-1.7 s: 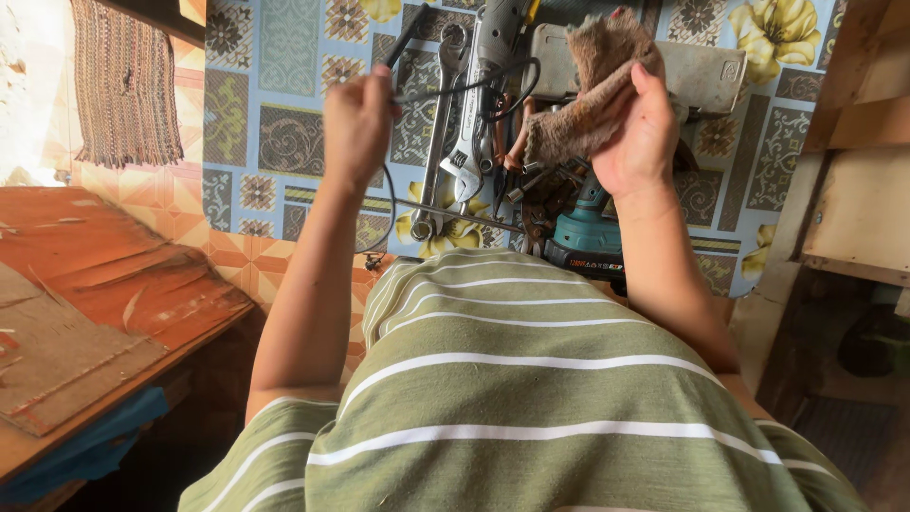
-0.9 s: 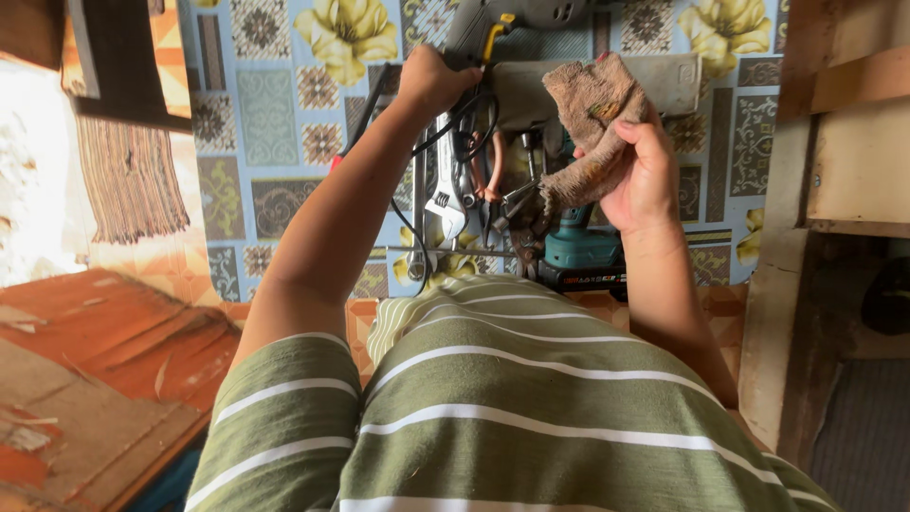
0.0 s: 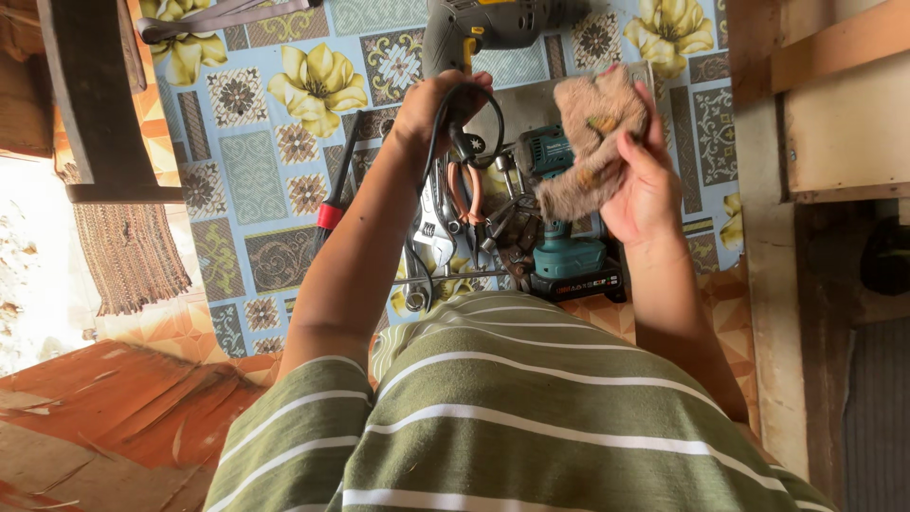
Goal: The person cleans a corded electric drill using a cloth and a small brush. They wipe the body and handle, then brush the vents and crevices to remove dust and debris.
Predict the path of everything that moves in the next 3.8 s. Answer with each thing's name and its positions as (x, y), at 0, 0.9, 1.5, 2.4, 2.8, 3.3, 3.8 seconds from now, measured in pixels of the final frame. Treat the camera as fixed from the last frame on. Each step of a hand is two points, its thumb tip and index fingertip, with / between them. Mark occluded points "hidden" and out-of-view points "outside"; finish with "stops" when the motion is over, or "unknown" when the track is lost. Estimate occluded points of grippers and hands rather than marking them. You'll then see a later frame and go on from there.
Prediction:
gray and yellow corded drill: (466, 26) (394, 187) (469, 214) (484, 251) (432, 284) (422, 299) (417, 315)
brown cloth: (597, 135) (491, 141) (485, 146) (477, 153) (563, 209) (445, 186) (441, 225)
left hand: (467, 76)/(479, 79) (431, 304)/(422, 285) (455, 327)/(435, 276) (443, 284)/(467, 253) (413, 306)/(395, 247) (439, 308)/(406, 251) (450, 311)/(422, 258)
right hand: (629, 134)/(635, 85) (501, 111)/(476, 76) (534, 122)/(466, 128) (571, 184)/(504, 171) (569, 247)/(556, 199) (473, 224)/(441, 219) (459, 254)/(427, 252)

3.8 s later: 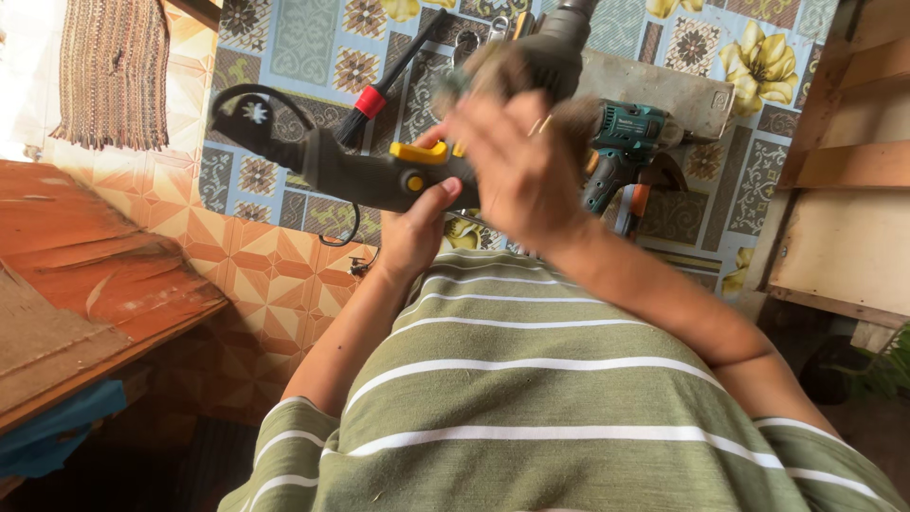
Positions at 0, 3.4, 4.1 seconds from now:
gray and yellow corded drill: (427, 164) (388, 156) (416, 180)
black brush with red collar: (385, 82) hidden (605, 145)
left hand: (454, 188)/(445, 127) (346, 198)/(358, 148) (375, 224)/(384, 162)
right hand: (493, 122)/(464, 101) outside (570, 128)/(580, 115)

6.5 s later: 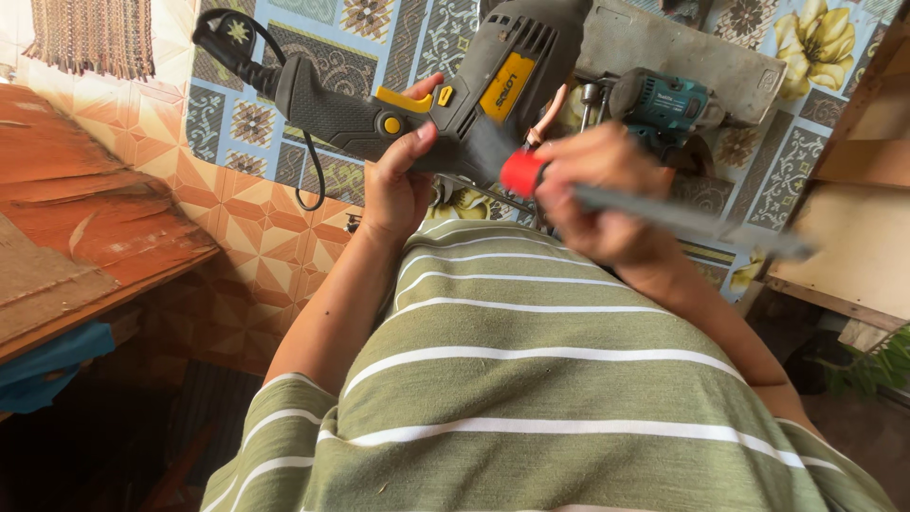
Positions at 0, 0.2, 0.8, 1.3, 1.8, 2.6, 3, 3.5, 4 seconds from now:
gray and yellow corded drill: (462, 111) (468, 111) (475, 111) (483, 116) (488, 127) (451, 133) (451, 140) (470, 96) (491, 104)
black brush with red collar: (611, 199) (700, 90) (610, 167) (775, 57) (673, 106) (587, 114) (562, 129) (551, 168) (599, 191)
left hand: (423, 129)/(436, 77) (421, 117)/(439, 78) (445, 137)/(445, 81) (456, 140)/(455, 83) (466, 154)/(469, 94) (389, 106)/(448, 76) (361, 88)/(444, 54) (351, 64)/(444, 52) (400, 69)/(424, 55)
right hand: (568, 172)/(574, 167) (638, 74)/(635, 70) (567, 158)/(575, 153) (762, 38)/(770, 42) (626, 86)/(628, 69) (539, 99)/(536, 91) (515, 121)/(516, 109) (510, 152)/(512, 142) (590, 159)/(589, 165)

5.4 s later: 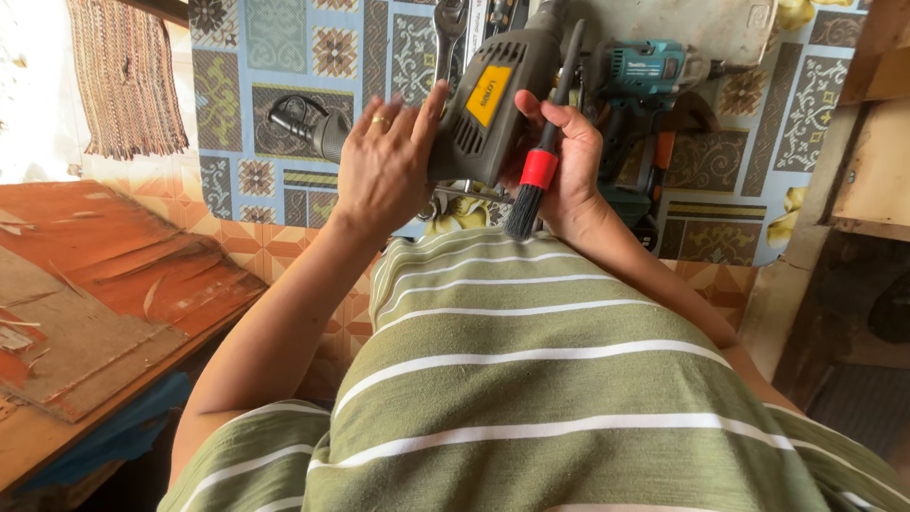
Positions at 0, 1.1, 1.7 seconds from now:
gray and yellow corded drill: (476, 114) (449, 67) (444, 71)
black brush with red collar: (546, 139) (556, 160) (511, 145)
left hand: (433, 168)/(442, 79) (445, 139)/(455, 122) (437, 137)/(445, 116)
right hand: (550, 104)/(521, 101) (525, 144)/(538, 105) (477, 129)/(482, 101)

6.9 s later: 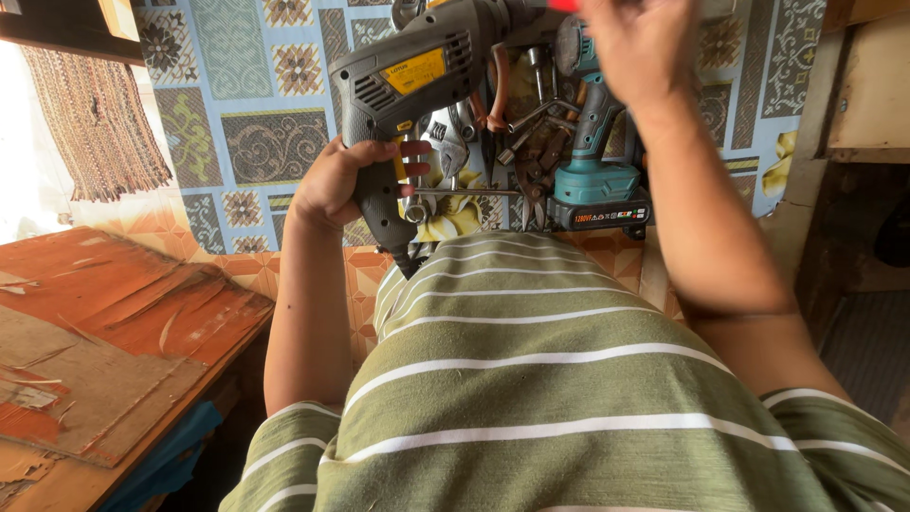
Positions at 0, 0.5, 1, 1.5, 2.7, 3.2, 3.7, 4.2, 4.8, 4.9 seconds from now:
gray and yellow corded drill: (395, 88) (387, 86) (381, 89) (383, 96) (375, 105) (367, 95) (359, 81) (377, 75) (415, 74) (414, 72)
black brush with red collar: (564, 6) (615, 39) (571, 107) (532, 157) (491, 176) (494, 179) (446, 194) (534, 153) (603, 99) (613, 84)
left hand: (388, 147)/(409, 129) (379, 138)/(408, 129) (370, 136)/(401, 131) (371, 133)/(398, 133) (319, 99)/(394, 117) (312, 93)/(382, 114) (303, 79)/(376, 100) (326, 72)/(394, 95) (366, 75)/(420, 89) (370, 76)/(423, 90)
right hand: (574, 7)/(574, 9) (576, 17)/(571, 22) (540, 99)/(535, 73) (508, 133)/(510, 108) (456, 158)/(462, 130) (465, 162)/(468, 138) (440, 171)/(443, 146) (507, 130)/(513, 104) (576, 74)/(573, 55) (585, 64)/(585, 42)

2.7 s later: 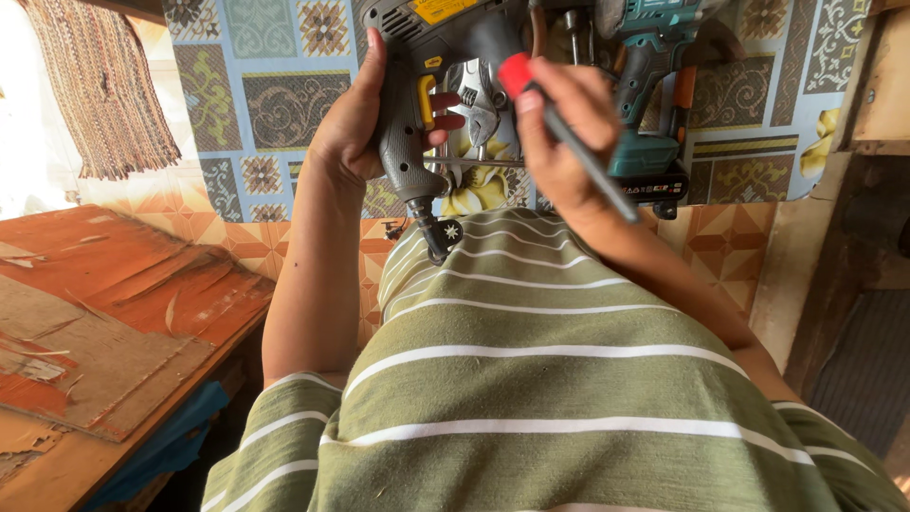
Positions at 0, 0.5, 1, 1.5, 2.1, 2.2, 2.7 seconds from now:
gray and yellow corded drill: (424, 43) (415, 33) (407, 16) (427, 10) (465, 11) (465, 9) (502, 11)
black brush with red collar: (552, 117) (552, 122) (499, 139) (595, 95) (669, 43) (682, 23) (695, 9)
left hand: (367, 32)/(441, 60) (359, 25)/(428, 56) (351, 9)/(422, 40) (374, 2)/(441, 36) (416, 8)/(468, 31) (420, 10)/(471, 32) (476, 25)/(507, 50)
right hand: (515, 96)/(523, 65) (521, 103)/(527, 75) (493, 113)/(499, 85) (568, 69)/(577, 39) (641, 13)/outside (654, 0)/outside outside

